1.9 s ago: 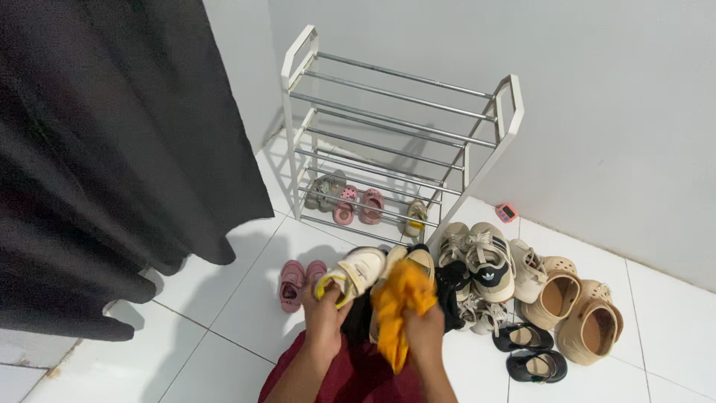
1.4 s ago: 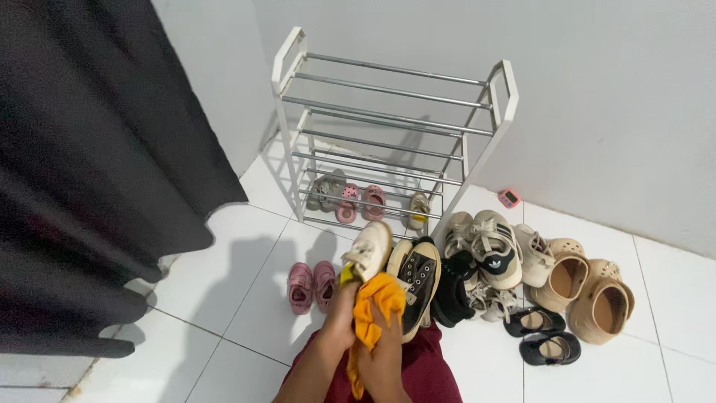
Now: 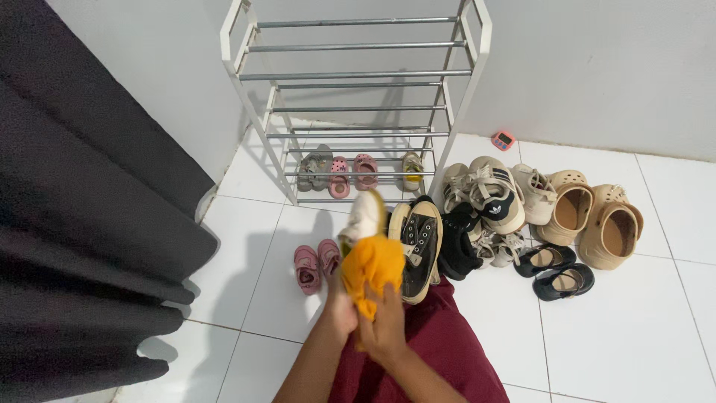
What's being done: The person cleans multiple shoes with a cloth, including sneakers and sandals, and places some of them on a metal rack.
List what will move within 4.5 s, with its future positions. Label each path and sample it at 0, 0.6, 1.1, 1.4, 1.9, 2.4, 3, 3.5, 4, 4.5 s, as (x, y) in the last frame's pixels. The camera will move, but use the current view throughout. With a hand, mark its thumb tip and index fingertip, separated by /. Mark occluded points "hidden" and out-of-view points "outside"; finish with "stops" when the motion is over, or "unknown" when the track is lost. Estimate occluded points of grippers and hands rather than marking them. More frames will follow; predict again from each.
orange cloth: (373, 270) (417, 236) (394, 256) (377, 245) (375, 248) (371, 228) (400, 199) (386, 212) (383, 236) (406, 257)
white and yellow toddler sneaker: (364, 222) (376, 262) (368, 264) (365, 273) (346, 272) (365, 290) (373, 248) (363, 254) (354, 262) (340, 261)
left hand: (353, 254)/(372, 248) (355, 276)/(348, 244) (372, 269)/(339, 229) (372, 275)/(349, 228) (356, 277)/(349, 269) (371, 302)/(367, 299) (380, 258)/(376, 257) (373, 262)/(360, 238) (356, 270)/(345, 254) (343, 270)/(340, 275)
right hand: (361, 305)/(364, 279) (410, 214)/(408, 218) (389, 235)/(403, 223) (374, 247)/(381, 234) (372, 269)/(375, 253) (373, 235)/(377, 225) (400, 204)/(401, 189) (380, 225)/(387, 209) (384, 228)/(391, 227) (412, 237)/(409, 243)

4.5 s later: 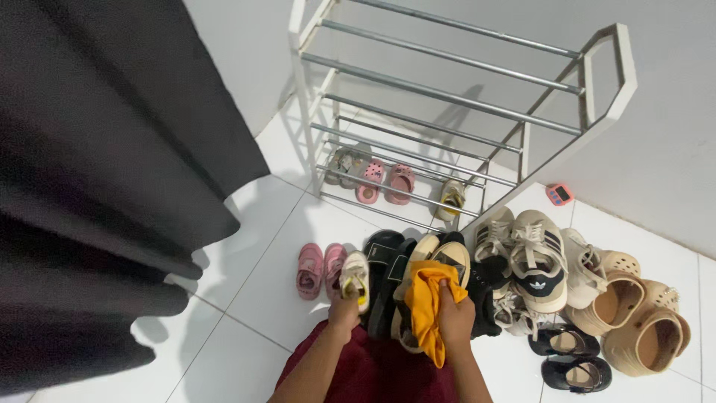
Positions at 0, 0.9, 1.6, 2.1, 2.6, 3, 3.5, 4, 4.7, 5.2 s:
orange cloth: (430, 302) (465, 251) (463, 245) (456, 267) (420, 351) (407, 366) (392, 381) (403, 395) (374, 303) (414, 299)
white and yellow toddler sneaker: (450, 199) (450, 199) (439, 212) (397, 225) (415, 295) (402, 298) (379, 315) (375, 338) (367, 355) (381, 379)
left hand: (353, 288)/(347, 289) (430, 237)/(420, 233) (431, 218)/(432, 227) (381, 230)/(381, 232) (375, 279)/(392, 290) (371, 288)/(381, 279) (364, 327)/(367, 296) (368, 292)/(382, 286) (358, 279)/(390, 279) (393, 309)/(407, 305)
right hand: (443, 283)/(436, 286) (464, 248)/(471, 241) (467, 239)/(472, 232) (461, 260)/(471, 249) (444, 300)/(432, 275) (425, 297)/(411, 278) (404, 311)/(390, 306) (395, 302)/(381, 300) (376, 314)/(380, 280) (415, 273)/(414, 266)

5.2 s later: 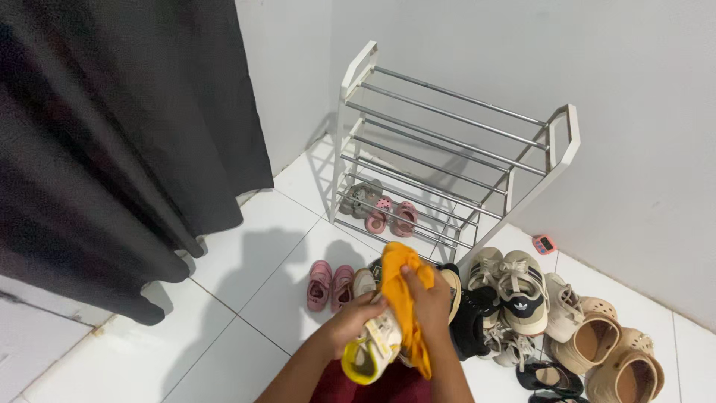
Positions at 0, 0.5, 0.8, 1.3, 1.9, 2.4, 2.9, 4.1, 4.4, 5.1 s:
orange cloth: (403, 291) (397, 330) (401, 331) (380, 277) (408, 291) (426, 278) (389, 271) (389, 317) (382, 311) (392, 302)
white and yellow toddler sneaker: (373, 345) (371, 294) (362, 295) (347, 243) (380, 250) (401, 270) hidden (328, 297) (336, 295) (332, 288)
left hand: (386, 298)/(397, 300) (364, 269)/(361, 263) (360, 267)/(354, 249) (358, 234)/(351, 230) (348, 226)/(348, 223) (389, 238)/(399, 241) (396, 278)/(394, 266) (319, 291)/(313, 288) (325, 287)/(324, 286) (329, 303)/(329, 297)
right hand: (405, 270)/(405, 267) (399, 308)/(391, 298) (404, 305)/(399, 301) (383, 308)/(379, 281) (414, 288)/(421, 270) (413, 280)/(413, 266) (400, 277)/(422, 253) (394, 301)/(392, 301) (385, 297)/(383, 300) (397, 288)/(394, 290)

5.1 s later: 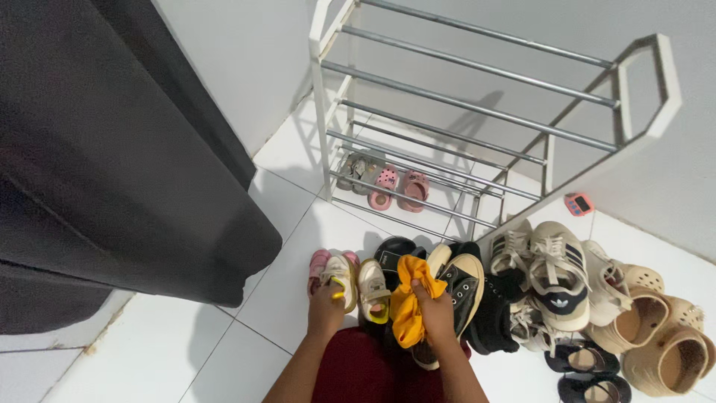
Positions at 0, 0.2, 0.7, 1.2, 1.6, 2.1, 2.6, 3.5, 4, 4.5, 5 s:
orange cloth: (411, 299) (422, 299) (428, 279) (410, 252) (402, 249) (399, 284) (442, 305) (475, 282) (432, 284) (390, 337) (458, 317)
small pink clog: (414, 191) (414, 191) (414, 191) (417, 192) (417, 210) (368, 245) (392, 286) (403, 286) (390, 318) (321, 264) (361, 296)
left hand: (338, 297)/(337, 289) (344, 297)/(339, 283) (385, 261)/(381, 248) (384, 244)/(382, 238) (370, 248)/(368, 245) (347, 234)/(380, 241) (385, 280)/(407, 278) (391, 289)/(413, 270) (385, 309)/(404, 286) (301, 279)/(324, 258) (372, 323)/(366, 286)
right hand: (415, 283)/(412, 282) (428, 282)/(424, 280) (420, 268)/(423, 244) (402, 241)/(402, 217) (400, 243)/(400, 223) (400, 276)/(390, 263) (454, 292)/(449, 273) (492, 270)/(498, 249) (426, 246)/(420, 234) (397, 306)/(390, 298) (482, 290)/(486, 272)

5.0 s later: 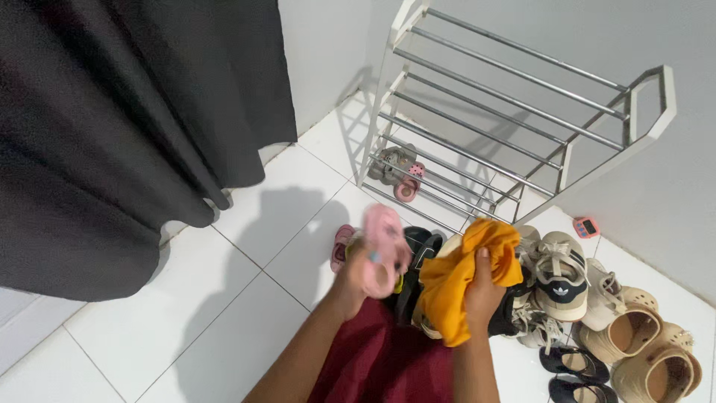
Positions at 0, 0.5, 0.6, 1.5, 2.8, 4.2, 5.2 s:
orange cloth: (461, 276) (456, 281) (428, 280) (378, 283) (423, 261) (435, 285) (483, 279)
small pink clog: (383, 250) (402, 271) (400, 266) (344, 274) (318, 250) stops
small pink clog: (409, 182) (409, 182) (409, 182) (409, 182) (409, 182) (406, 216) (456, 301)
left hand: (390, 268)/(387, 243) (395, 266)/(415, 261) (386, 256)/(400, 243) (325, 257)/(351, 270) (370, 239)/(367, 224) (406, 228)/(405, 230) (457, 307)/(461, 284)
right hand: (484, 254)/(489, 243) (473, 258)/(452, 243) (434, 254)/(419, 249) (381, 267)/(382, 264) (424, 246)/(425, 245) (444, 272)/(442, 267) (484, 269)/(499, 249)

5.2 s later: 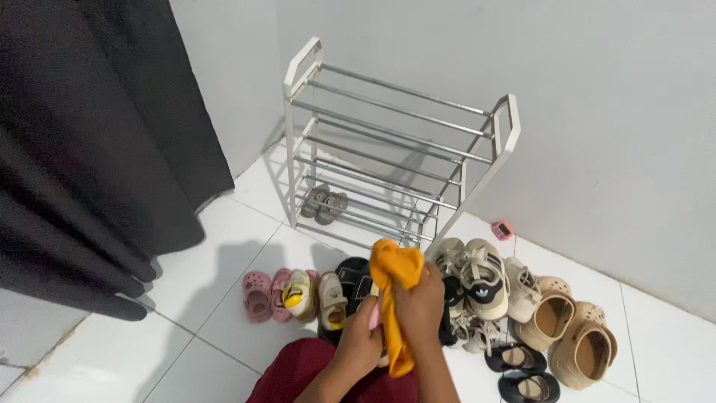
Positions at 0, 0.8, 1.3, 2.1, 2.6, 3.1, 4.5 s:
orange cloth: (394, 291) (406, 304) (425, 298) (393, 331) (381, 344) (291, 353) (340, 320)
small pink clog: (375, 316) (380, 311) (382, 314) (376, 283) (310, 309) (270, 323) (268, 281)
left hand: (381, 321)/(383, 299) (377, 329)/(377, 305) (368, 322)/(376, 319) (370, 297)/(373, 296) (303, 293)/(325, 297) (258, 318)/(276, 315) (270, 291)/(259, 288)
right hand: (392, 282)/(404, 263) (408, 274)/(415, 268) (429, 285)/(427, 278) (386, 308)/(397, 289) (375, 336)/(364, 319) (296, 347)/(280, 327) (346, 308)/(343, 298)

